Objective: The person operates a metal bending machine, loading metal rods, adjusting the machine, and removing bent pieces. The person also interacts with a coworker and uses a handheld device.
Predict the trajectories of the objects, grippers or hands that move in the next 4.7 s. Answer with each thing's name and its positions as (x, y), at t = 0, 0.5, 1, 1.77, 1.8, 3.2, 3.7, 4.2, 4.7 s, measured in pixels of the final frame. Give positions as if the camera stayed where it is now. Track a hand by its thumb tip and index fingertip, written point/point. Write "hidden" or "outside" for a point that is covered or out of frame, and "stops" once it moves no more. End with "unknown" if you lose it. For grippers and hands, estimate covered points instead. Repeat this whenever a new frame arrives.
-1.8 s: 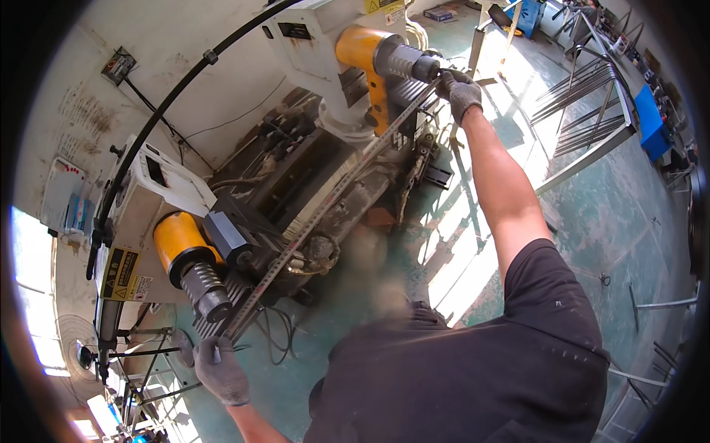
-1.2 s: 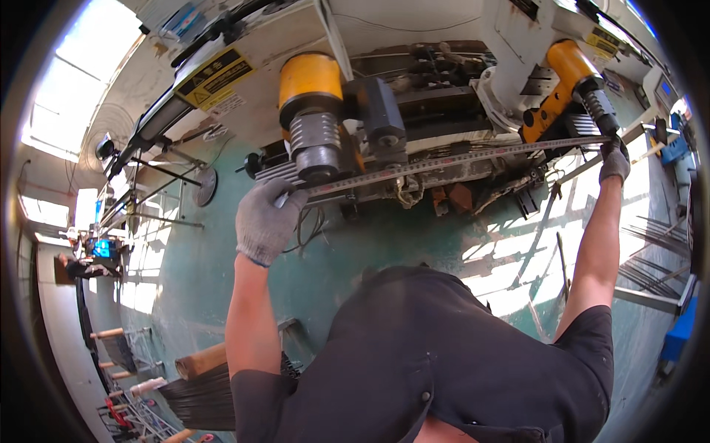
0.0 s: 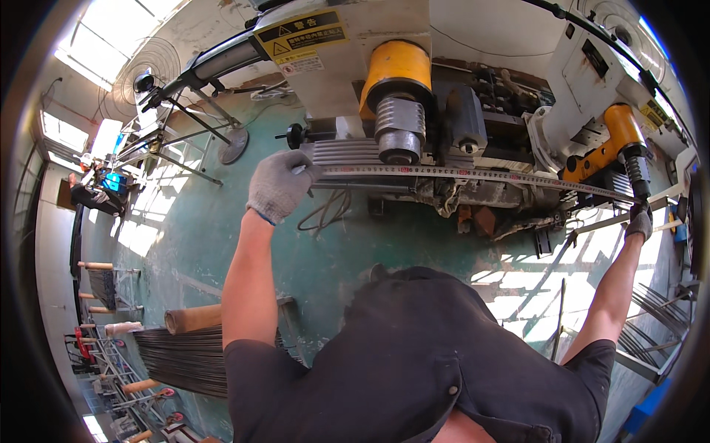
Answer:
steel tape measure: (477, 174) (474, 171) (489, 196) hidden hidden hidden hidden hidden hidden
dark hex nut: (558, 10) (558, 10) (558, 10) (558, 10) (558, 10) (558, 10) (551, 5) stops
left hand: (317, 170)/(307, 167) (312, 168)/(304, 165) (332, 182)/(325, 176) (329, 136)/(322, 132) (327, 134)/(321, 130) (341, 119)/(340, 114) (352, 109)/(352, 103) (357, 103)/(354, 100) (360, 101)/(356, 98)
right hand: (646, 199)/(642, 197) (641, 196)/(639, 194) (643, 190)/(635, 191) outside outside outside outside outside outside

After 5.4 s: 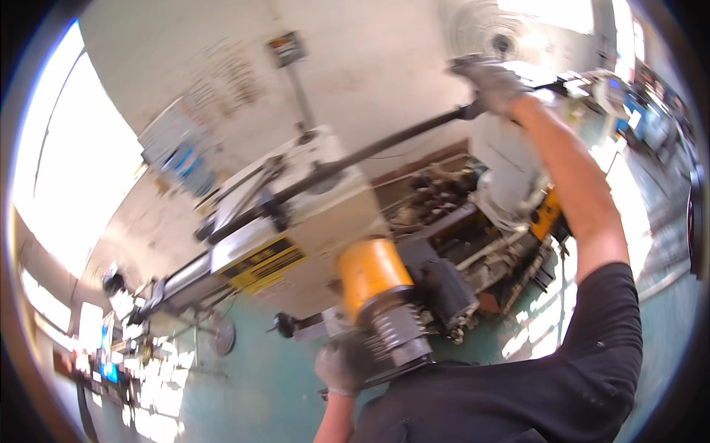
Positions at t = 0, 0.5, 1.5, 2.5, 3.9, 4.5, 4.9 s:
dark hex nut: (467, 112) (461, 124) (451, 140) (433, 142) (414, 147) (407, 149) (403, 139)
left hand: (360, 346)/(355, 340) (349, 360)/(344, 350) (346, 375)/(339, 373) (345, 370)/(339, 366) (346, 365)/(342, 362) (344, 365)/(339, 360) (350, 353)/(346, 344)
right hand: (479, 105)/(459, 65) (487, 91)/(474, 59) (476, 120)/(459, 86) (450, 130)/(425, 96) (427, 121)/(413, 96) (418, 147)/(400, 109) (407, 104)/(398, 67)

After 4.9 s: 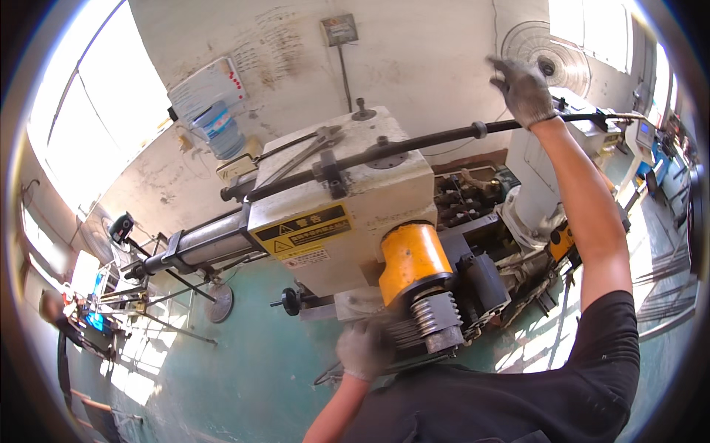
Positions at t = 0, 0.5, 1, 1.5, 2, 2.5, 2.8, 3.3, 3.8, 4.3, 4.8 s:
dark hex nut: (479, 130) (471, 134) (468, 133) (463, 131) (461, 131) (449, 131) (444, 134) (439, 138) (431, 140) (421, 145) (415, 147)
right hand: (485, 100)/(482, 66) (474, 115)/(470, 85) (465, 121)/(460, 81) (471, 90)/(470, 54) (461, 100)/(459, 70) (450, 113)/(446, 78) (446, 112)/(445, 77) (442, 118)/(435, 86) (435, 126)/(429, 102) (421, 140)/(414, 110) (416, 113)/(414, 85)

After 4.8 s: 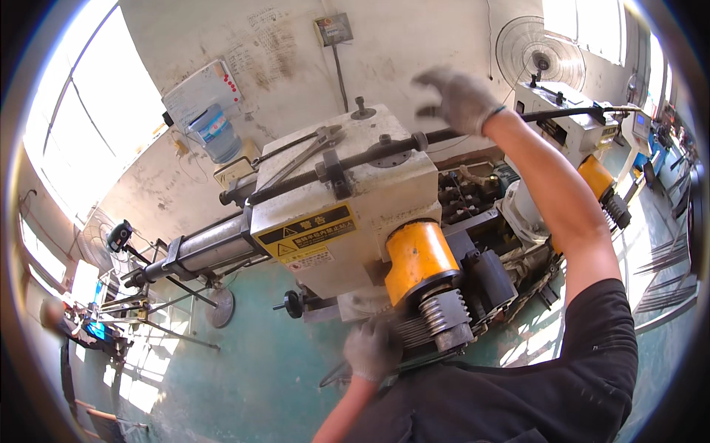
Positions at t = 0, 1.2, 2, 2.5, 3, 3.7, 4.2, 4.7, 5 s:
dark hex nut: (419, 142) (405, 142) (392, 145) (385, 146) (378, 150) (366, 161) (360, 156) (354, 159) (353, 163)
left hand: (391, 332)/(389, 320) (390, 335)/(387, 324) (390, 334)/(387, 321) (392, 334)/(387, 320) (388, 336)/(382, 323) (388, 338)/(383, 330) (386, 338)/(381, 328) (387, 339)/(383, 331) (386, 342)/(381, 336)
right hand: (420, 107)/(416, 78) (400, 142)/(387, 100) (390, 116)/(378, 93) (385, 134)/(373, 99) (379, 107)/(369, 79) (359, 135)/(353, 110) (357, 111)/(346, 88) (350, 136)/(345, 112) (340, 154)/(331, 120)

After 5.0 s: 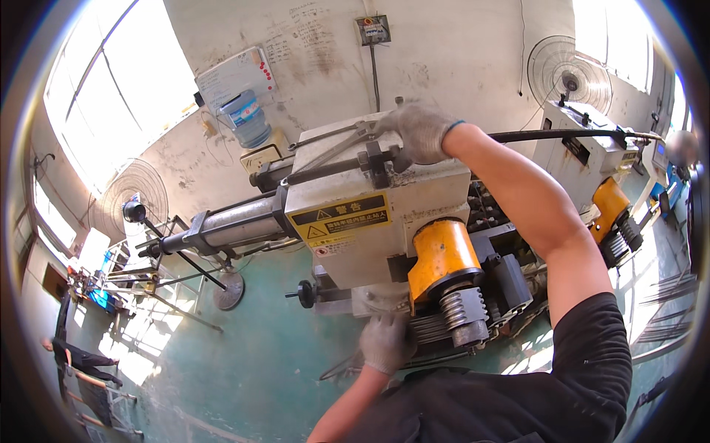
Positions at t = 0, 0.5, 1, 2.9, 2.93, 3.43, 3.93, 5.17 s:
adjustable wrench: (337, 148) (337, 148) (337, 148) (345, 150) (345, 153) (352, 159) (386, 131) (357, 107)
dark hex nut: (364, 162) (364, 162) (364, 162) (324, 198) (324, 200) (315, 198) (299, 181) (314, 188)
left hand: (408, 330)/(404, 323) (409, 329)/(405, 325) (406, 330)/(401, 327) (398, 341)/(391, 339) (398, 341)/(390, 339) (395, 339)/(387, 336) (394, 331)/(387, 327) (391, 347)/(383, 341)
right hand: (391, 144)/(383, 113) (394, 108)/(398, 84) (374, 133)/(368, 122) (276, 81)/(306, 118) (278, 87)/(307, 125) (286, 114)/(308, 151) (364, 65)/(383, 116) (318, 22)/(341, 53)

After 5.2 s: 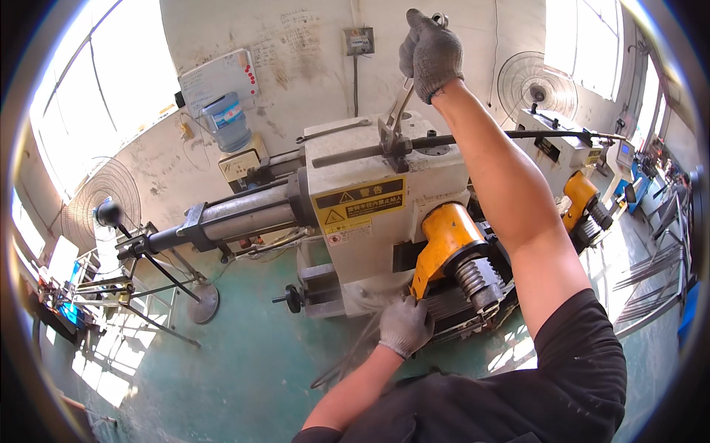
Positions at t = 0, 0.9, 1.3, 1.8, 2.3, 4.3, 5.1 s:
adjustable wrench: (406, 91) (393, 103) (400, 96) (388, 82) (358, 102) (632, 130) (594, 110)
dark hex nut: (386, 147) (399, 148) (406, 143) (400, 144) (397, 144) hidden hidden
left hand: (429, 315)/(420, 311) (442, 313)/(435, 310) (439, 316)/(433, 313) (431, 311)/(424, 308) (434, 308)/(430, 296) (618, 172)/(618, 170) (616, 169)/(616, 167)
right hand: (410, 14)/(430, 42) (362, 37)/(368, 48) (366, 42)/(371, 47) (354, 23)/(354, 27) (330, 93)/(338, 98) (641, 119)/(640, 118) (596, 93)/(595, 92)

